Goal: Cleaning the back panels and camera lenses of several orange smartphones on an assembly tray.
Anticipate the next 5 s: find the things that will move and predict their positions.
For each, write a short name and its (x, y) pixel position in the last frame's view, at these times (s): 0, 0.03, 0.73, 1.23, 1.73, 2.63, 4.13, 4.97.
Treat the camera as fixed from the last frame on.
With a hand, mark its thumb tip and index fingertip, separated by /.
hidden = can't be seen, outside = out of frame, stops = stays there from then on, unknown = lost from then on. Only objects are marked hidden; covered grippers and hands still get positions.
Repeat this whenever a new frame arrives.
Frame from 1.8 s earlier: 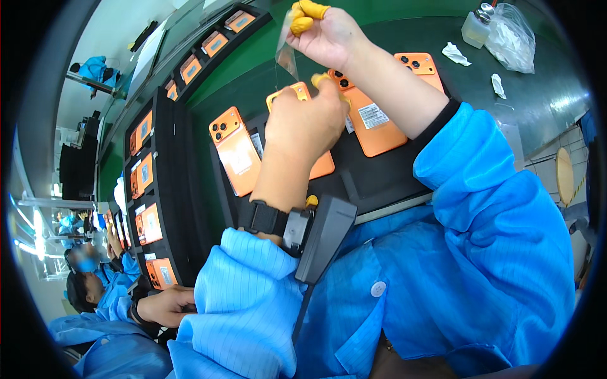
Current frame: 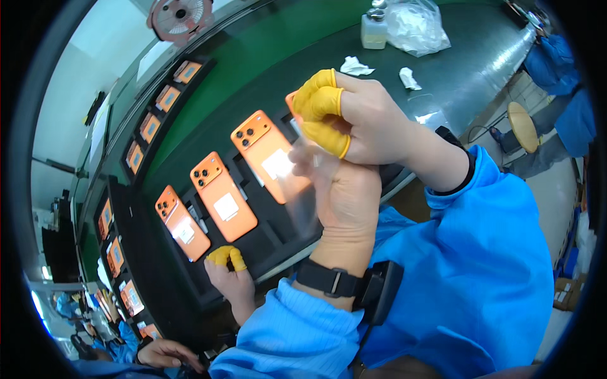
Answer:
clear plastic protective film: (303, 189) (285, 192) (197, 276) stops
black foam phone tray: (261, 204) (261, 204) (261, 204) (261, 204) (252, 214) (250, 181) (249, 189) (249, 189)
left hand: (233, 254)/(229, 254) (233, 255)/(229, 254) (233, 259)/(212, 245) (236, 252)/(230, 253) (240, 252)/(235, 252) (299, 252)/(288, 247) (303, 243)/(292, 240) (305, 242)/(293, 239)
right hand: (309, 122)/(312, 109) (301, 129)/(304, 117) (212, 204)/(212, 190) (289, 203)/(282, 185) (316, 240)/(309, 234) (320, 240)/(314, 235) (319, 232)/(313, 229) (323, 235)/(315, 231)

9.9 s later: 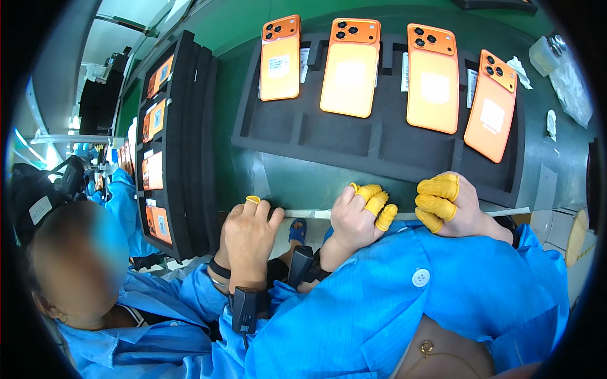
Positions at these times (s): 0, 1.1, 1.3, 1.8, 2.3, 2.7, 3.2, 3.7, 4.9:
right hand: (417, 209)/(418, 200) (432, 207)/(429, 193) (433, 204)/(430, 190) (435, 200)/(433, 189) (435, 202)/(433, 189) (435, 201)/(434, 190) (434, 201)/(433, 191) (434, 201)/(433, 191) (435, 199)/(433, 186)

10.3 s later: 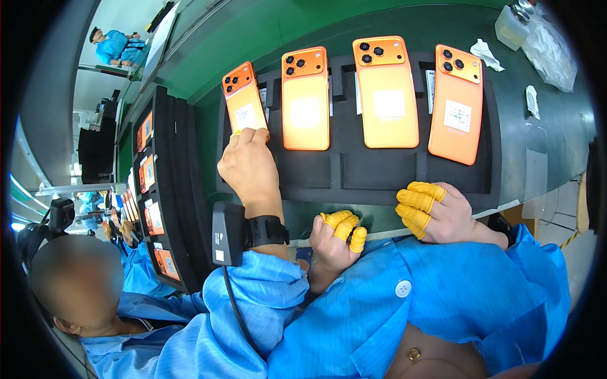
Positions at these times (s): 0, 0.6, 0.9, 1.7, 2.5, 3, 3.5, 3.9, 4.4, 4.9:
left hand: (364, 224)/(354, 218) (348, 213)/(342, 207) (284, 159)/(290, 151) (256, 140)/(262, 137) (257, 140)/(262, 136) (258, 140)/(264, 137) (262, 136)/(267, 135) (249, 147)/(252, 141) (246, 151)/(251, 145) (268, 141)/(267, 145)

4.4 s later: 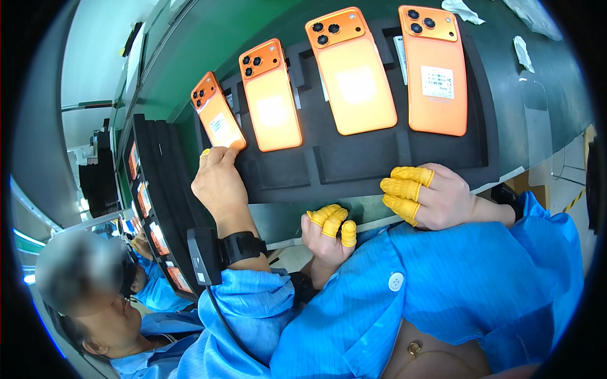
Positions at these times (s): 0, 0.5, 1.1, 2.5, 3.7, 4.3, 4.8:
left hand: (228, 159)/(232, 152) (246, 144)/(247, 149) (249, 140)/(249, 144) (306, 181)/(283, 172) (290, 143)/(256, 141) unknown

